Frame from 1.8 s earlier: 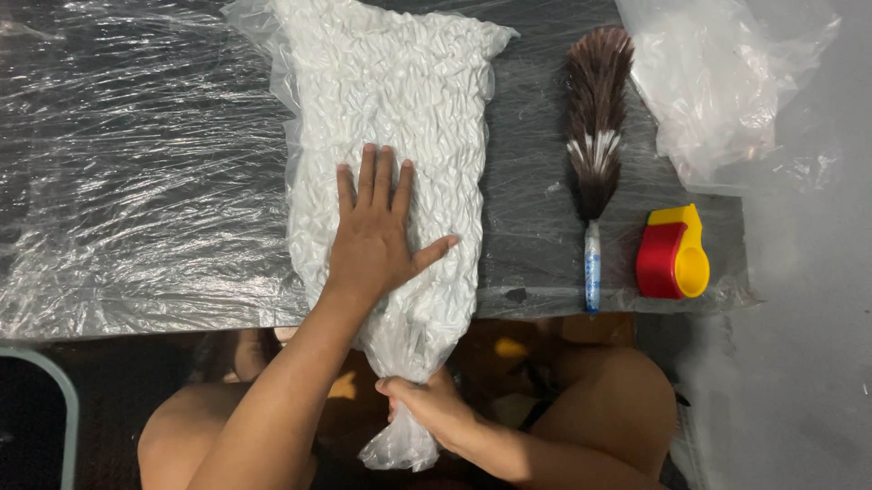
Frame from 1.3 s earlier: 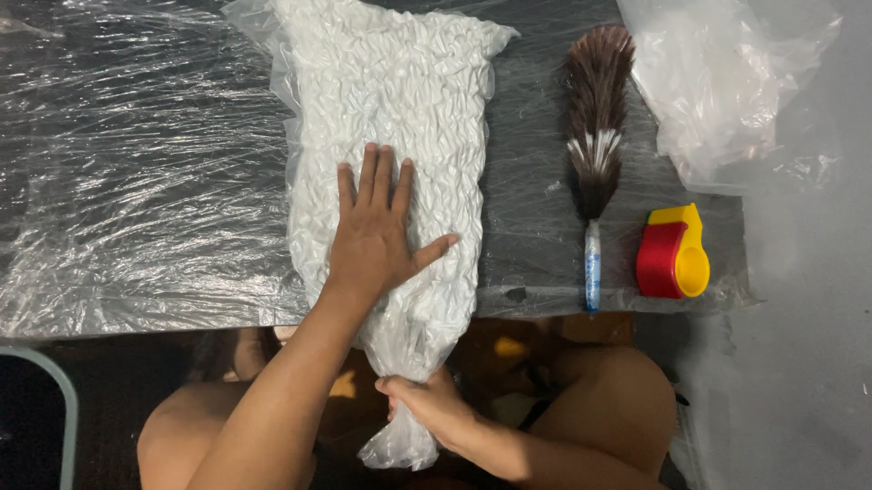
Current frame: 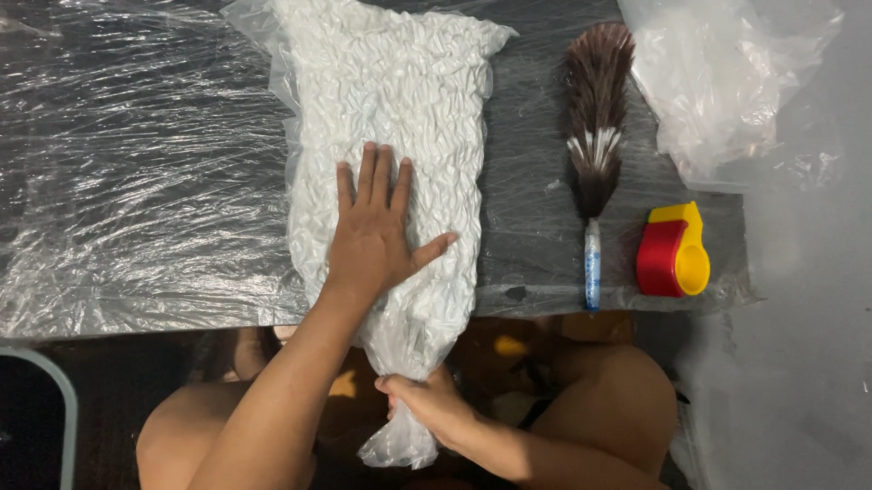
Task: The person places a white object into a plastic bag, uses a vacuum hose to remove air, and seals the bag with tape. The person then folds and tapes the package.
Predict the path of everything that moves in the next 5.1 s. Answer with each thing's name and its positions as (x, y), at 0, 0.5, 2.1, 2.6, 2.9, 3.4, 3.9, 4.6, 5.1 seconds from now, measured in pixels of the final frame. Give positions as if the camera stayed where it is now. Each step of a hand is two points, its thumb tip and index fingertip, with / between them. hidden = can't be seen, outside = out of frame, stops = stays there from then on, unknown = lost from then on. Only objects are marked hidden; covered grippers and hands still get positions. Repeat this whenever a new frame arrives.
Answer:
white pillow in clear plastic bag: (386, 185) (386, 186) (401, 179) (384, 178) (397, 170) (397, 202) (406, 224) (391, 261) (384, 259)
right hand: (383, 381)/(392, 393) (383, 383)/(393, 398) (381, 384)/(387, 350) (377, 397)/(391, 362) (378, 400)/(388, 363) (377, 402)/(385, 363) (391, 400)/(387, 358) (392, 401)/(391, 365) (389, 395)/(394, 378)

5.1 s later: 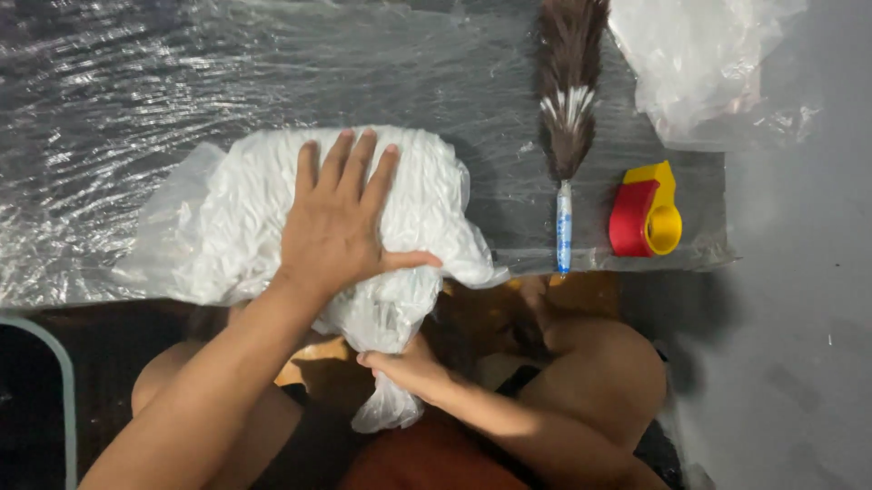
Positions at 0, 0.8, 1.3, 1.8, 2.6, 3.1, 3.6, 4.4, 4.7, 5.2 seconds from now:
white pillow in clear plastic bag: (347, 225) (353, 193) (336, 190) (337, 193) (346, 198) (347, 201) (344, 199) (351, 229) (347, 237) (351, 218)
left hand: (441, 269)/(392, 148) (425, 125)/(387, 79) (500, 169)/(437, 56) (442, 138)/(439, 105) (355, 190)/(298, 78) (359, 191)/(274, 111) (342, 97)/(278, 130) (449, 256)/(382, 148) (436, 294)/(397, 180) (406, 250)/(381, 157)
right hand: (362, 355)/(370, 340) (362, 353)/(369, 321) (363, 358)/(378, 334) (365, 357)/(381, 320) (365, 354)/(367, 336) (370, 358)/(376, 345) (368, 354)/(376, 324) (372, 358)/(381, 337) stops

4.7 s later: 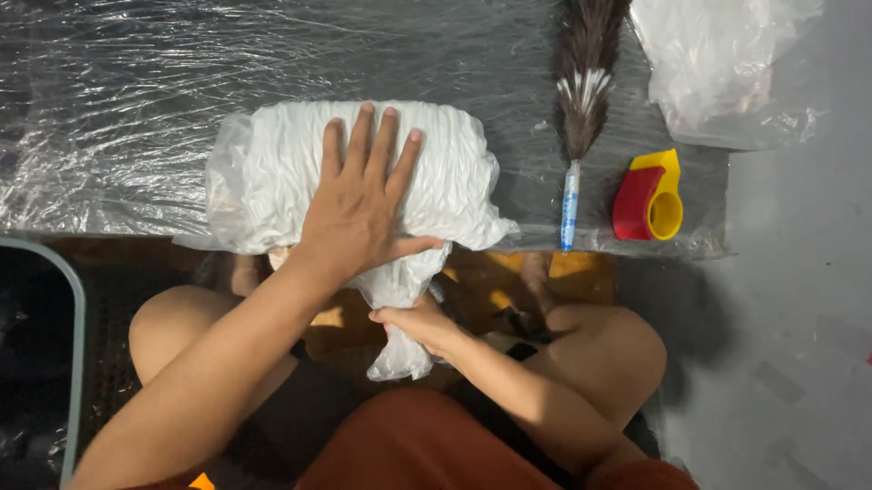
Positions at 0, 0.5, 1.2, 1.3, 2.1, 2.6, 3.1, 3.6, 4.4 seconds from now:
white pillow in clear plastic bag: (361, 188) (366, 171) (396, 162) (394, 147) (393, 121) (390, 109) (392, 105) stops
vacuum hose with grey nozzle: hidden hidden (439, 363) (439, 351) (432, 359) (424, 369) (393, 361) (384, 347) (384, 357)
left hand: (443, 246)/(416, 130) (417, 206)/(402, 108) (444, 187)/(452, 110) (447, 191)/(448, 93) (391, 320)/(389, 304) (421, 318)/(412, 306) (406, 330)/(365, 296) (379, 346)/(345, 309) (392, 383)/(389, 362)
right hand: (374, 313)/(384, 296) (375, 311)/(382, 300) (384, 271)/(391, 285) (384, 272)/(390, 282) (374, 264)/(378, 266) (368, 253)/(372, 256) (359, 228)/(354, 238) (359, 224)/(346, 227) (396, 224)/(372, 212)

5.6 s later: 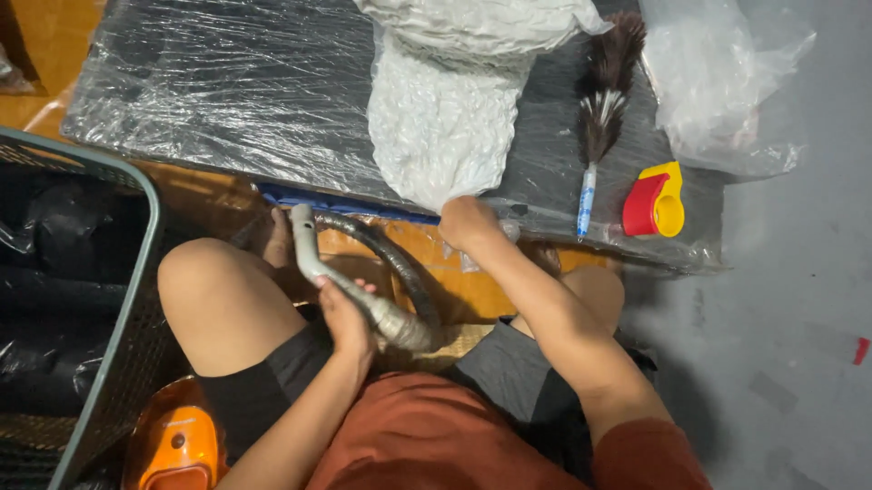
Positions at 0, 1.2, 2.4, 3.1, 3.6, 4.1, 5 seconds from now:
white pillow in clear plastic bag: (450, 79) (441, 85) (443, 113) (450, 72) (454, 61) (417, 23) (431, 86)
vacuum hose with grey nozzle: (357, 297) (462, 260) (523, 269) stops
left hand: (323, 277)/(345, 278) (466, 257)/(467, 251) outside (198, 165)/(196, 183) (414, 94)/(373, 125) (409, 64)/(364, 69) (370, 53)/(373, 71)
right hand: (443, 224)/(455, 230) (450, 225)/(456, 228) (460, 227)/(472, 222) (442, 225)/(457, 229) (461, 212)/(461, 227) (456, 216)/(461, 225) (420, 207)/(437, 209)

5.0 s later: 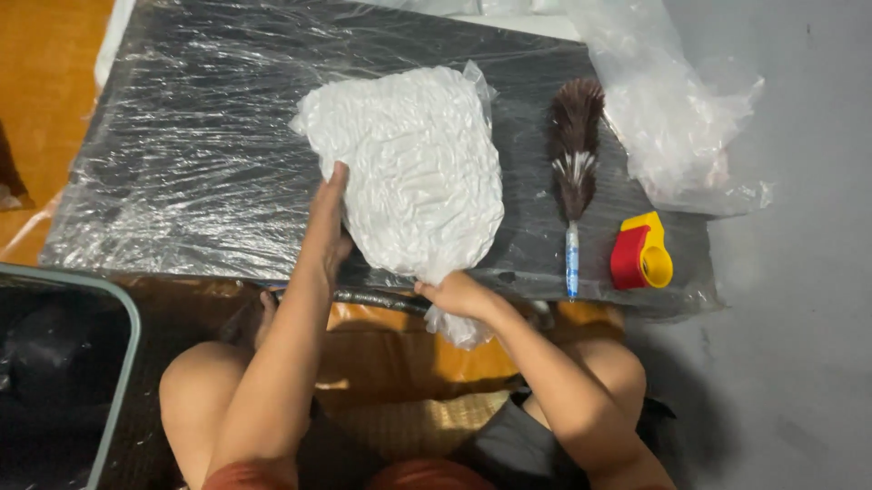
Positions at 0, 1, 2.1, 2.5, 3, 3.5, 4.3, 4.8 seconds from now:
white pillow in clear plastic bag: (409, 170) (377, 151) (434, 141) (437, 137) (431, 142) (431, 145) (437, 189) (452, 226)
left hand: (345, 153)/(351, 162) (387, 203)/(353, 175) (372, 193)/(354, 208) (435, 292)/(428, 284) (449, 306)/(432, 291) (427, 298)/(426, 288) (411, 293)/(413, 285) (462, 299)/(459, 306)
right hand: (410, 287)/(428, 281) (425, 278)/(431, 272) (427, 278)/(442, 280) (423, 263)/(426, 266) (446, 284)/(434, 280) (442, 301)/(442, 287) (446, 313)/(448, 304) (408, 346)/(417, 306)

